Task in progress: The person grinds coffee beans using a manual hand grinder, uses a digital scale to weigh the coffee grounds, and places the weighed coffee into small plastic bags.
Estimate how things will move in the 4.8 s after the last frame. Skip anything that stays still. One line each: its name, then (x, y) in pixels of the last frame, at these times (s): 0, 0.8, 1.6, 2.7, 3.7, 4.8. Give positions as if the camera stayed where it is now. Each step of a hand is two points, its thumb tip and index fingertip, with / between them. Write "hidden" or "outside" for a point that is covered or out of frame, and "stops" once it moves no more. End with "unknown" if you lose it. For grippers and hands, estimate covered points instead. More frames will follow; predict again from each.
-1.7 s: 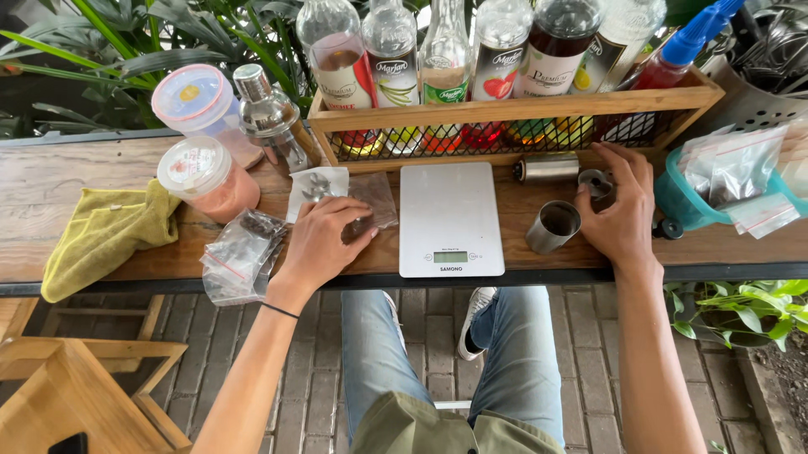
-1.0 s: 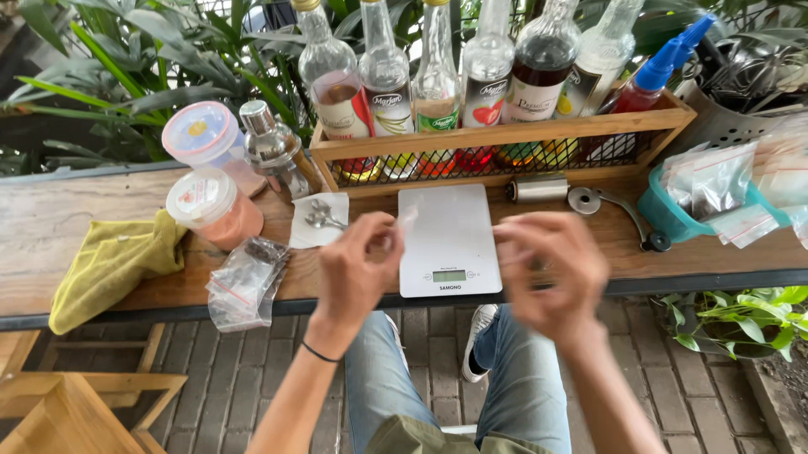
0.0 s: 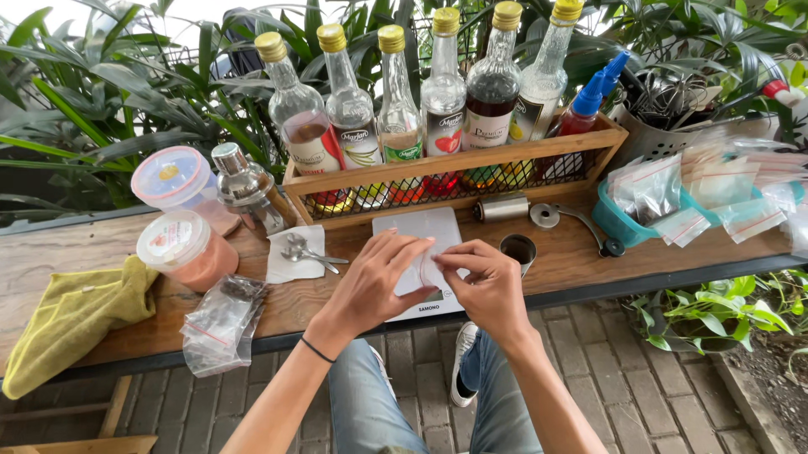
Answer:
small clear zip bag: (423, 267) (413, 266) (405, 250) (416, 252) (416, 229) (417, 241)
steel grinder catch cup: (516, 253) (516, 253) (516, 253) (504, 241) (422, 200) (432, 239)
left hand: (434, 286)/(434, 242) (427, 283)/(430, 238) (407, 271)/(378, 210) (444, 270)/(437, 228) (440, 242)/(432, 206) (442, 256)/(435, 218)
right hand: (442, 264)/(433, 261) (427, 279)/(429, 247) (429, 275)/(428, 242) (492, 269)/(521, 232) (454, 227)/(468, 194) (458, 225)/(457, 206)

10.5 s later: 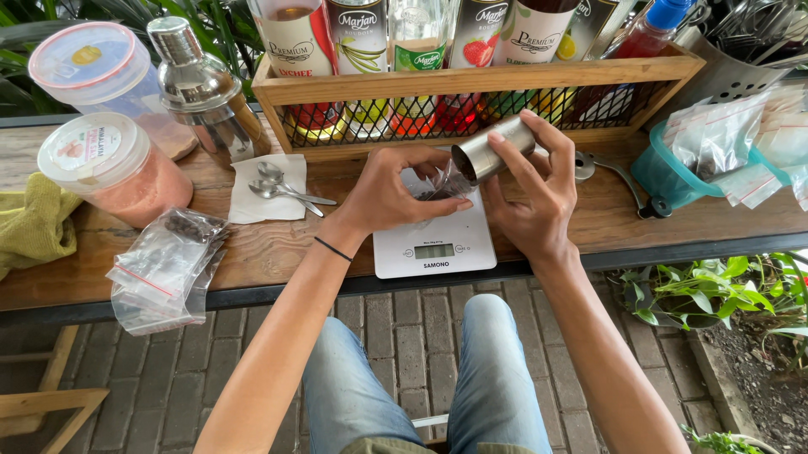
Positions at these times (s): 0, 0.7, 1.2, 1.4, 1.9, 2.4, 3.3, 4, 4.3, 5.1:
small clear zip bag: (438, 182) (442, 179) (440, 184) (439, 184) (440, 185) (440, 185) (448, 185) (436, 165) (424, 156) (428, 170)
steel grinder catch cup: (492, 148) (506, 142) (494, 150) (492, 150) (492, 152) (491, 151) (498, 151) (526, 145) (556, 146) (571, 171)
left hand: (464, 208)/(460, 161) (469, 206)/(463, 151) (468, 208)/(462, 158) (468, 209)/(462, 158) (469, 211)/(463, 159) (469, 211)/(464, 161) (471, 212)/(466, 153) (442, 153)/(444, 120) (416, 152)/(427, 104) (424, 145)/(431, 140)
right hand: (488, 161)/(492, 137) (501, 156)/(515, 125) (500, 158)/(486, 146) (500, 157)/(482, 146) (495, 155)/(482, 147) (497, 158)/(482, 149) (489, 158)/(513, 131) (496, 153)/(549, 132) (531, 156)/(575, 139) (599, 207)/(591, 200)

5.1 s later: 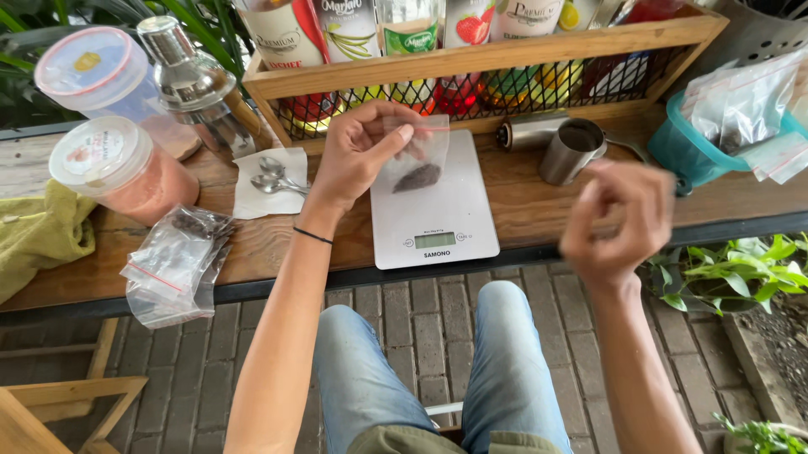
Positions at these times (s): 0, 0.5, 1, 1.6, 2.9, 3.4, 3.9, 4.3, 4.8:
small clear zip bag: (418, 156) (419, 154) (434, 147) (425, 139) (441, 187) (443, 188) (440, 184) (439, 187) (435, 187)
left hand: (413, 130)/(420, 125) (412, 132)/(416, 111) (423, 171)/(421, 175) (413, 159)/(411, 160) (439, 167)/(442, 169) (433, 173)/(439, 175) (426, 165)/(429, 161) (430, 172)/(433, 167) (434, 175)/(433, 166)
right hand: (600, 186)/(591, 179) (437, 169)/(430, 158) (459, 149)/(451, 152) (446, 171)/(448, 165) (444, 162)/(450, 169) (441, 169)/(477, 187) (445, 159)/(467, 187) (447, 161)/(466, 191) (451, 155)/(470, 194)

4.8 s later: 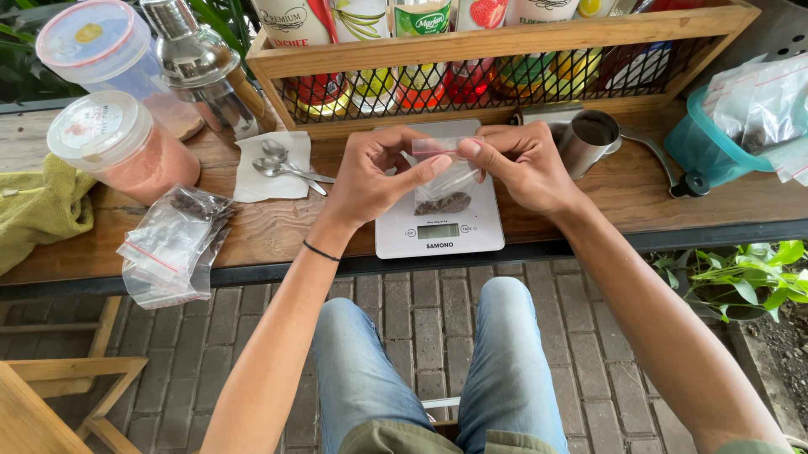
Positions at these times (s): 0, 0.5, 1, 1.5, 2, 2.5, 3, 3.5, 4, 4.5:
small clear zip bag: (444, 178) (442, 180) (425, 160) (430, 166) (444, 171) stops
left hand: (444, 164)/(444, 155) (441, 162)/(440, 158) (415, 135)/(415, 135) (421, 139)/(421, 144) (429, 147)/(437, 146) (412, 123)/(414, 102) (406, 124)/(408, 127) (418, 133)/(412, 128) (419, 134)/(417, 128) (440, 158)/(439, 157)
right hand: (463, 143)/(480, 185) (456, 150)/(473, 188) (493, 192)/(475, 202) (494, 216)/(470, 225) (514, 198)/(489, 205) (525, 185)/(493, 193) (525, 184)/(493, 192) (514, 183)/(487, 195) (488, 201)/(472, 206) (503, 179)/(482, 183)

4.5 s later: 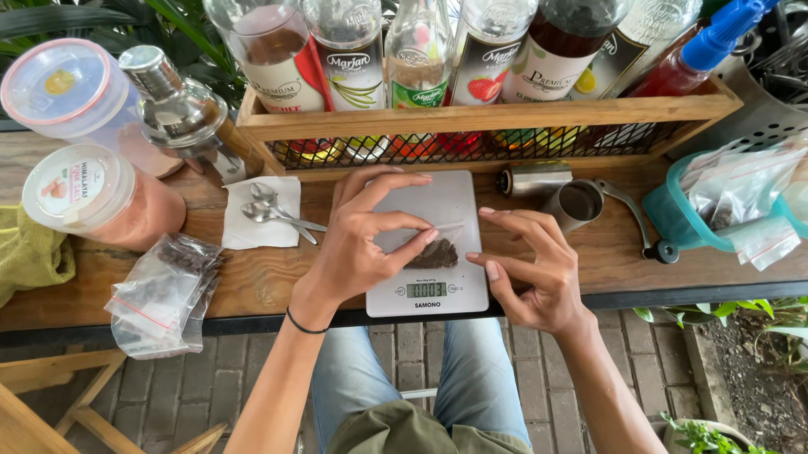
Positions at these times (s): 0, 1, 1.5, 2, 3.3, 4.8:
small clear zip bag: (433, 245) (424, 229) (431, 229) (422, 228) (421, 231) (768, 205)
left hand: (431, 232)/(429, 232) (427, 234)/(422, 216) (426, 237)/(424, 236) (402, 223)/(402, 200) (417, 242)/(415, 244) (339, 295)/(334, 283)
right hand: (490, 261)/(470, 260) (497, 255)/(473, 254) (498, 255)/(475, 255) (498, 255)/(475, 255) (461, 398)/(482, 424) (776, 206)/(755, 199)

